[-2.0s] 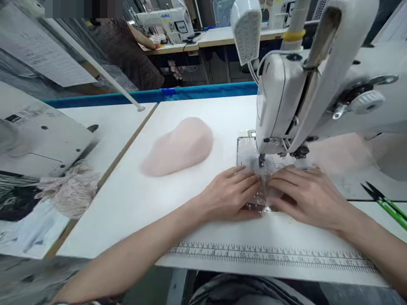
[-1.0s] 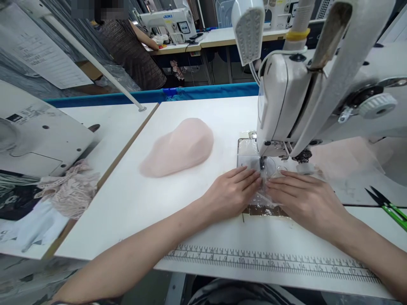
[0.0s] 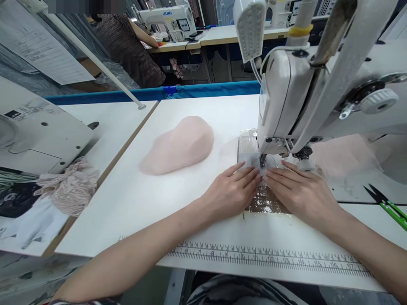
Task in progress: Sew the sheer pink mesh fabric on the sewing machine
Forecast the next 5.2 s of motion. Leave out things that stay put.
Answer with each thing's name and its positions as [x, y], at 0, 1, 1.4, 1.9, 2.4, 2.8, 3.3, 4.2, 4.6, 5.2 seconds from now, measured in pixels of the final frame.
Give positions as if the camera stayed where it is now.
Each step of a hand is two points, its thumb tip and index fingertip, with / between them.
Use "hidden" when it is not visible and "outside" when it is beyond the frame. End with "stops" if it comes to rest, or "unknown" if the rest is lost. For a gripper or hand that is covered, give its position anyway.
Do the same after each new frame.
sheer pink mesh piece: [256, 161] [252, 149] [250, 149] [260, 219] [264, 230] [265, 237] [269, 234] [264, 232] [266, 233] [275, 262]
left hand: [258, 190]/[263, 178] [262, 183]/[259, 164] [257, 174]/[251, 159] [261, 198]/[252, 185] [257, 190]/[254, 189] [262, 207]/[260, 207] [267, 200]/[271, 200] [264, 196]/[263, 196] [265, 197]/[260, 199] [283, 244]/[276, 243]
right hand: [279, 184]/[266, 179] [281, 176]/[267, 169] [285, 177]/[270, 172] [278, 203]/[271, 221] [276, 191]/[263, 177] [273, 197]/[267, 202] [274, 195]/[269, 200] [277, 200]/[267, 198] [277, 200]/[272, 201] [284, 230]/[287, 241]

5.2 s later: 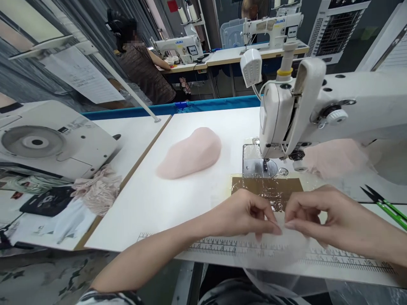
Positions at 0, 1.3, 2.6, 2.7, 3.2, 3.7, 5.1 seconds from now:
sheer pink mesh piece: [277, 247] [269, 185] [271, 183] [271, 184] [278, 187] [277, 179] [268, 182]
left hand: [284, 232]/[279, 233] [267, 191]/[268, 179] [269, 190]/[269, 175] [269, 189]/[269, 178] [271, 181]/[271, 183] [271, 177]/[273, 186] [260, 190]/[270, 185]
right hand: [285, 220]/[288, 230] [277, 180]/[266, 169] [282, 177]/[270, 173] [277, 190]/[275, 185] [276, 189]/[278, 183] [276, 179]/[275, 176] [281, 187]/[272, 187]

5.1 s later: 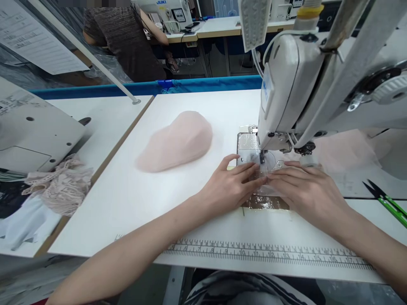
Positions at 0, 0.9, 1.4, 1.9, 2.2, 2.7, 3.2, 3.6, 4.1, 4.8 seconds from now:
sheer pink mesh piece: [266, 178] [264, 174] [263, 169] [262, 166] [265, 170] [271, 176] [260, 173] [259, 178] [257, 174] [256, 173]
left hand: [256, 187]/[267, 180] [259, 188]/[265, 176] [259, 182]/[262, 169] [259, 181]/[262, 166] [261, 184]/[263, 171] [265, 195]/[265, 169] [258, 173]/[258, 161] [265, 186]/[265, 171] [267, 192]/[266, 169] [270, 209]/[266, 176]
right hand: [280, 184]/[270, 183] [274, 183]/[268, 173] [275, 177]/[268, 168] [275, 174]/[269, 166] [267, 182]/[271, 157] [303, 173]/[281, 166] [286, 183]/[270, 182] [289, 176]/[271, 166] [288, 175]/[271, 160] [283, 176]/[268, 167]

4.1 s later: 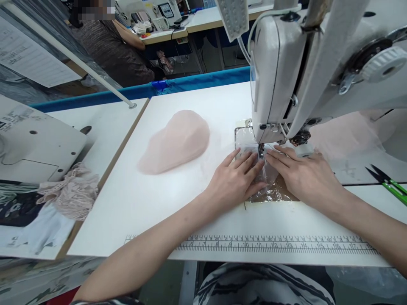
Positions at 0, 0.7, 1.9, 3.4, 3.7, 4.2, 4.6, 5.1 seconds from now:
sheer pink mesh piece: [256, 168] [255, 166] [260, 171] [253, 164] [249, 159] [245, 147] [239, 139] [234, 189]
left hand: [267, 184]/[264, 162] [270, 202]/[264, 169] [262, 170]/[266, 164] [255, 183]/[264, 171] [257, 189]/[263, 175] [257, 176]/[260, 162] [252, 164]/[254, 153] [221, 191]/[217, 205]
right hand: [287, 166]/[269, 153] [282, 168]/[266, 160] [274, 169]/[268, 169] [270, 176]/[265, 171] [270, 177]/[265, 170] [268, 168]/[265, 159] [273, 168]/[268, 160] [251, 207]/[240, 188]

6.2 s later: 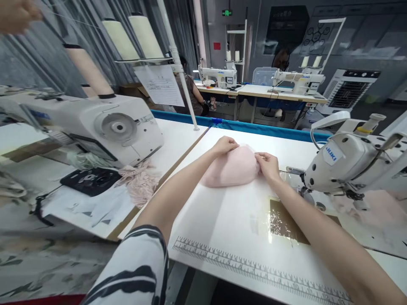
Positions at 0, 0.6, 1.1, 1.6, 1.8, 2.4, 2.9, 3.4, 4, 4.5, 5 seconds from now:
sheer pink mesh piece: hidden hidden [372, 203] [372, 203] [373, 201] outside [360, 295] [312, 265] [331, 265] [341, 287] outside
left hand: [239, 144]/[237, 143] [234, 144]/[234, 140] [253, 126]/[248, 134] [385, 248]/[384, 234] [367, 222]/[362, 201] [376, 226]/[379, 210] [368, 287]/[357, 296] [325, 239]/[308, 259] [348, 254]/[325, 259] [352, 268]/[325, 269] [366, 281]/[355, 296]
right hand: [253, 154]/[255, 152] [278, 188]/[271, 181] [399, 218]/[380, 209] [393, 221]/[379, 213] outside/[389, 207] outside [360, 251]/[391, 285] [332, 254]/[328, 257] [340, 254]/[336, 255] [355, 260]/[353, 269] [392, 290]/[386, 284]

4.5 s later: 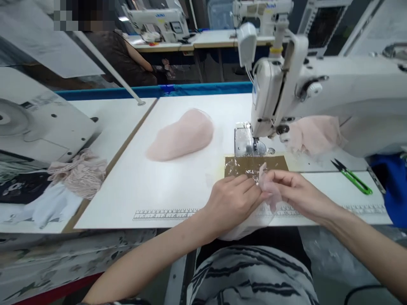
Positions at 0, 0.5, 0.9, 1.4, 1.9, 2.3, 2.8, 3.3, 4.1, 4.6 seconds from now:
sheer pink mesh piece: [258, 208] [274, 213] [269, 202] [252, 218] [250, 210] [255, 207] [249, 204] [255, 196] [252, 195] [256, 197]
left hand: [266, 192]/[251, 199] [275, 197]/[266, 210] [259, 190]/[271, 206] [255, 182]/[254, 188] [270, 179]/[261, 182] [271, 174]/[262, 179] [257, 165]/[252, 166] [252, 162]/[255, 163] [257, 163]/[252, 161] [257, 167]/[259, 162]
right hand: [265, 185]/[266, 192] [286, 197]/[284, 195] [301, 179]/[289, 179] [264, 198]/[262, 206] [274, 195]/[271, 197] [289, 182]/[279, 167] [260, 168]/[261, 172] [262, 163]/[258, 161] [264, 163]/[257, 161] [272, 177]/[258, 178]

